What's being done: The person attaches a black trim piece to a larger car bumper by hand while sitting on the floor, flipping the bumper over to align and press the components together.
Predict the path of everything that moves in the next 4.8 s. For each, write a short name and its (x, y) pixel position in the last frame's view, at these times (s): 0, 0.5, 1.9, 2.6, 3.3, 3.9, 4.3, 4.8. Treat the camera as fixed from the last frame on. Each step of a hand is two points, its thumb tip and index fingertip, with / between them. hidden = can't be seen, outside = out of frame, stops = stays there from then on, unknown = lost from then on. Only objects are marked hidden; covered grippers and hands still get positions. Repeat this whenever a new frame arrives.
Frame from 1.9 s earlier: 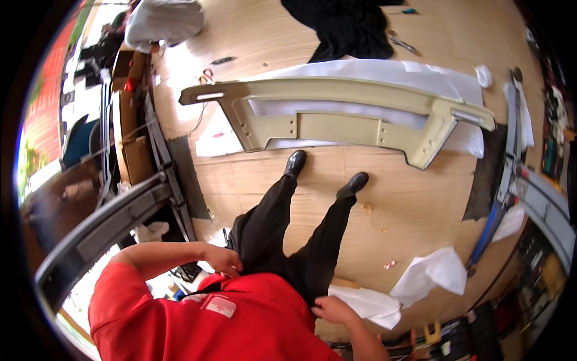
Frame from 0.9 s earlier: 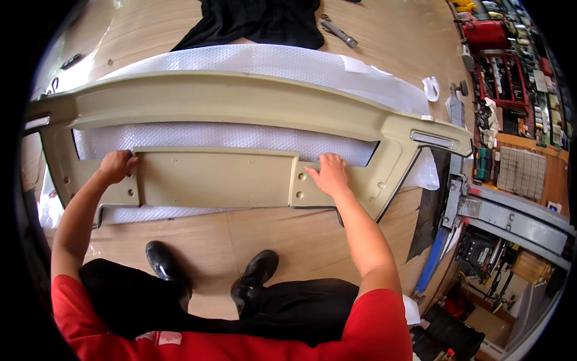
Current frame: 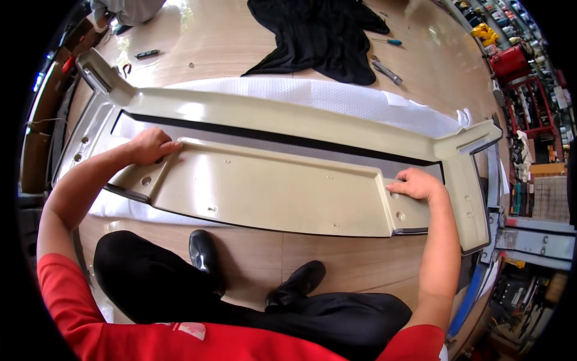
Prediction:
black and silver bumper guard with beige underside: (275, 176) (263, 186) (310, 109) (284, 95) (282, 107) (290, 83) (294, 88) (288, 86)
left hand: (179, 146)/(163, 155) (173, 149)/(157, 161) (196, 73)/(201, 59) (188, 75)/(201, 55) (217, 87)/(214, 69) (210, 60)/(224, 42) (210, 67)/(223, 49) (212, 69)/(224, 48)
right hand: (386, 189)/(399, 188) (387, 250)/(387, 207) (418, 110)/(423, 103) (329, 143)/(355, 111) (406, 108)/(423, 89) (405, 82)/(412, 62) (408, 85)/(415, 66) (350, 100)/(349, 80)

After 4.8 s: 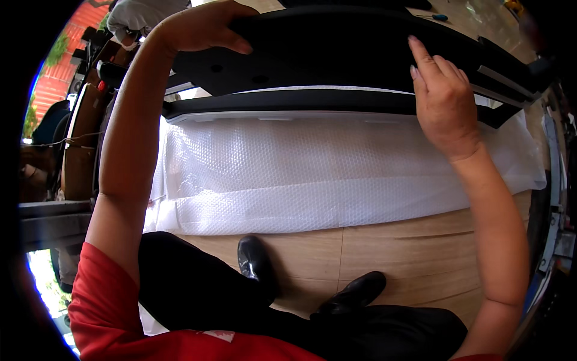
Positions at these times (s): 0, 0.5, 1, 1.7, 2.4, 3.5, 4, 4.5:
black and silver bumper guard with beige underside: (335, 61) (334, 64) (335, 64) (306, 62) (317, 63) (322, 61) (260, 42) (244, 77)
left hand: (239, 52)/(250, 29) (244, 57)/(252, 33) (241, 55)/(251, 31) (204, 59)/(215, 47) (229, 47)/(232, 39) (240, 45)/(232, 38) outside (155, 1)/outside
right hand: (414, 70)/(408, 43) (411, 79)/(408, 36) (431, 48)/(435, 25) (430, 43)/(422, 22) (435, 42)/(428, 22) (434, 41)/(432, 24) unknown

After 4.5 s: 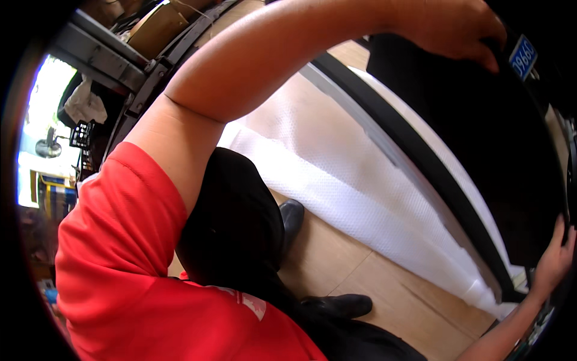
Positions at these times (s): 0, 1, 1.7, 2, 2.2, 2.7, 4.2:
black and silver bumper guard with beige underside: (478, 140) (509, 165) (472, 141) (472, 143) (467, 137) (480, 130) (481, 124)
left hand: (488, 58)/(488, 31) (302, 79)/(322, 77) (229, 100)/(254, 98) (220, 94)/(235, 97) (244, 31)/(240, 25) (472, 49)/(468, 48) (469, 44)/(467, 44)

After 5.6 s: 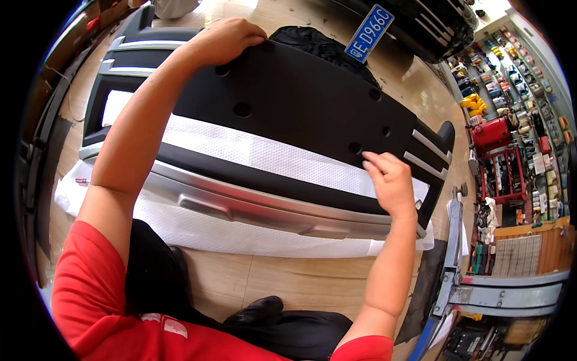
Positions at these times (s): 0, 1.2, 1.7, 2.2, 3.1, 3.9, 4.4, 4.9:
left hand: (259, 39)/(260, 37) (256, 39)/(258, 36) (258, 39)/(261, 37) (230, 29)/(225, 32) (228, 30)/(223, 33) (232, 31)/(228, 34) stops
right hand: (369, 163)/(368, 153) (342, 163)/(352, 147) (341, 164)/(353, 147) (344, 165)/(356, 148) stops

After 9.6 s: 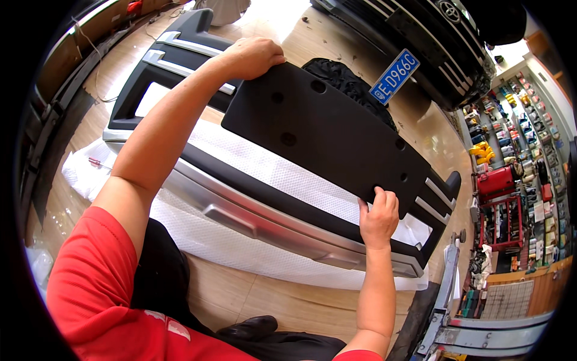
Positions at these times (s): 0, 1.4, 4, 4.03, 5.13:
right hand: (362, 201)/(376, 188) (362, 201)/(376, 187) (361, 201)/(375, 188) (361, 201)/(375, 188) (383, 195)/(392, 189)

